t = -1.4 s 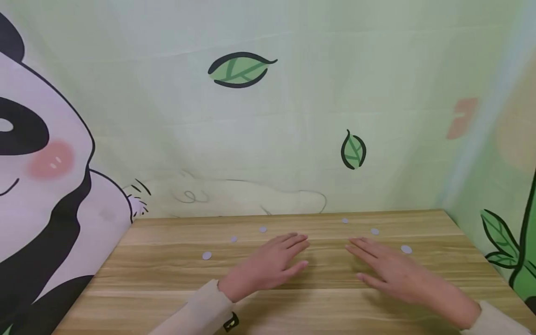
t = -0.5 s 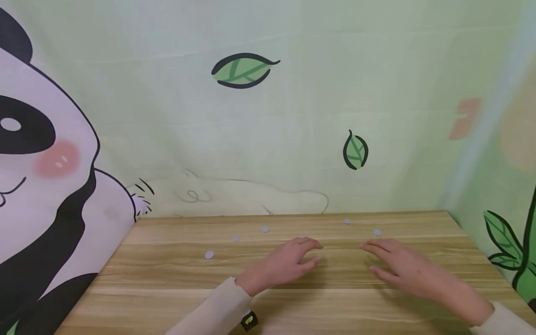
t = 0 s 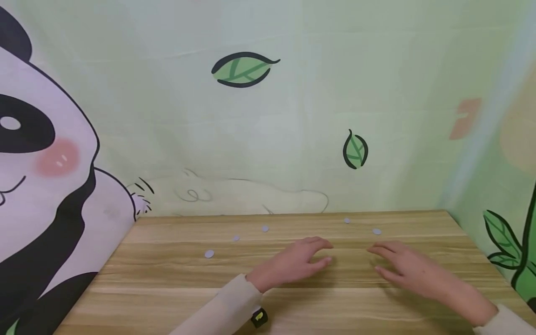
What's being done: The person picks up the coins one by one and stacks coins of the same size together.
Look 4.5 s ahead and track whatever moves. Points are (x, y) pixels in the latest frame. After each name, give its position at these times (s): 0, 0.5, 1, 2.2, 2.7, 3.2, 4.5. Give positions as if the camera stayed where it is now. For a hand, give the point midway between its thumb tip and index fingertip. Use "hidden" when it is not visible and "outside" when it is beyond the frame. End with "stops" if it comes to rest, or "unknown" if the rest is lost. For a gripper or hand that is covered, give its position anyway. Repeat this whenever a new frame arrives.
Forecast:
left hand: (324, 245) (337, 249) (347, 250) (363, 243) (373, 243) (379, 241) (388, 242)
right hand: (360, 251) (370, 248) (380, 246) (398, 239) (398, 240) (400, 240) (396, 242)

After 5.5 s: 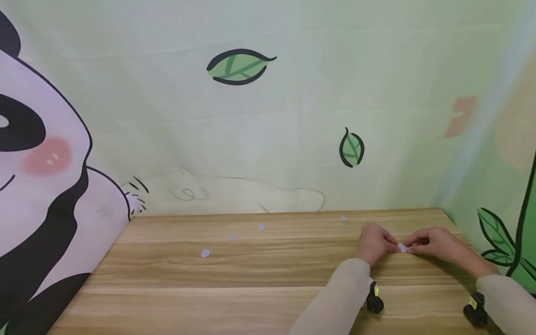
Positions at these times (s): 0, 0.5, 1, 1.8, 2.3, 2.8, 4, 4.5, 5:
large silver coin: (403, 248) (402, 248) (401, 249) (391, 249) (388, 249) (382, 250) (371, 252) (368, 252) (362, 252)
left hand: (385, 240) (385, 241) (384, 242) (375, 242) (372, 242) (368, 242) (357, 244) (354, 244) (349, 244)
right hand: (392, 242) (392, 242) (390, 243) (381, 244) (377, 243) (373, 244) (362, 245) (358, 245) (354, 246)

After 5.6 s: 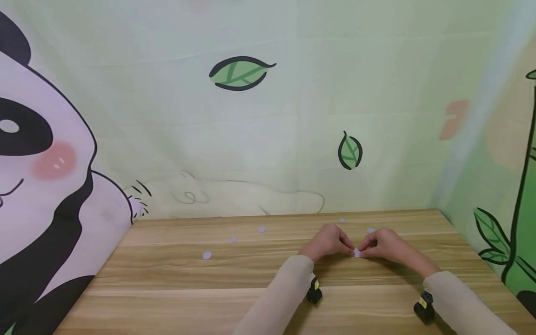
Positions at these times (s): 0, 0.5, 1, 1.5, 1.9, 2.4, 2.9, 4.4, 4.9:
large silver coin: (357, 252) (351, 252) (346, 253) (341, 253) (336, 254) (330, 256) (323, 256) (302, 260) (300, 260)
left hand: (344, 245) (339, 245) (334, 245) (329, 245) (324, 246) (318, 247) (312, 249) (293, 253) (291, 253)
right hand: (348, 247) (343, 247) (338, 247) (334, 247) (328, 247) (322, 248) (317, 249) (297, 252) (297, 253)

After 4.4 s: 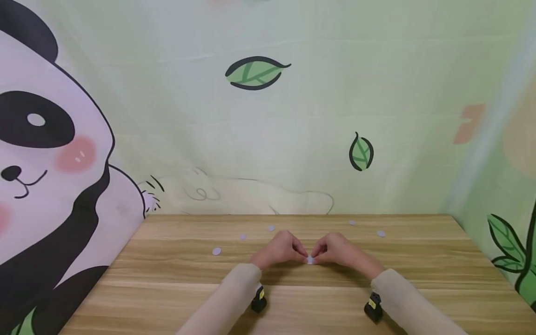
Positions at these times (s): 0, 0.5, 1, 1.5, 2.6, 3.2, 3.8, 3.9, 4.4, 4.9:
left hand: (301, 252) (299, 252) (299, 252) (299, 252) (270, 240) (244, 238) (221, 243) stops

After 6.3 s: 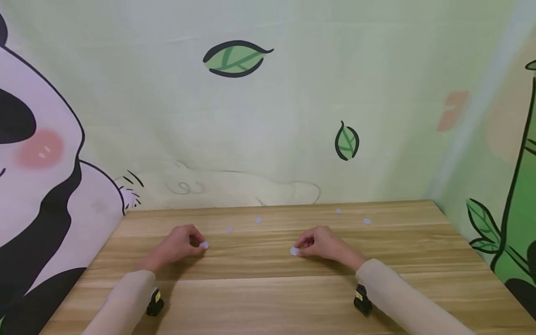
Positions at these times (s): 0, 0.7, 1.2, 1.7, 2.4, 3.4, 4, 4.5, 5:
large silver coin: (204, 245) (214, 240) (224, 239) (236, 239) (249, 237) (266, 241) (277, 243) (284, 246) (290, 248)
left hand: (208, 239) (215, 235) (224, 235) (237, 233) (247, 233) (264, 236) (273, 237) (280, 240) (285, 243)

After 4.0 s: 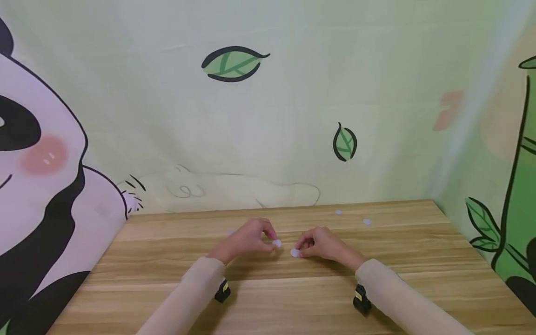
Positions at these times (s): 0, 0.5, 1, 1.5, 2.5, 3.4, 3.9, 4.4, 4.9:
large silver coin: (277, 244) (285, 247) (290, 249) (294, 251) stops
left hand: (273, 239) (280, 241) (285, 244) stops
right hand: (293, 245) (293, 245) (293, 245) (294, 246) (293, 245) (294, 245) (294, 245) (300, 238) (317, 228)

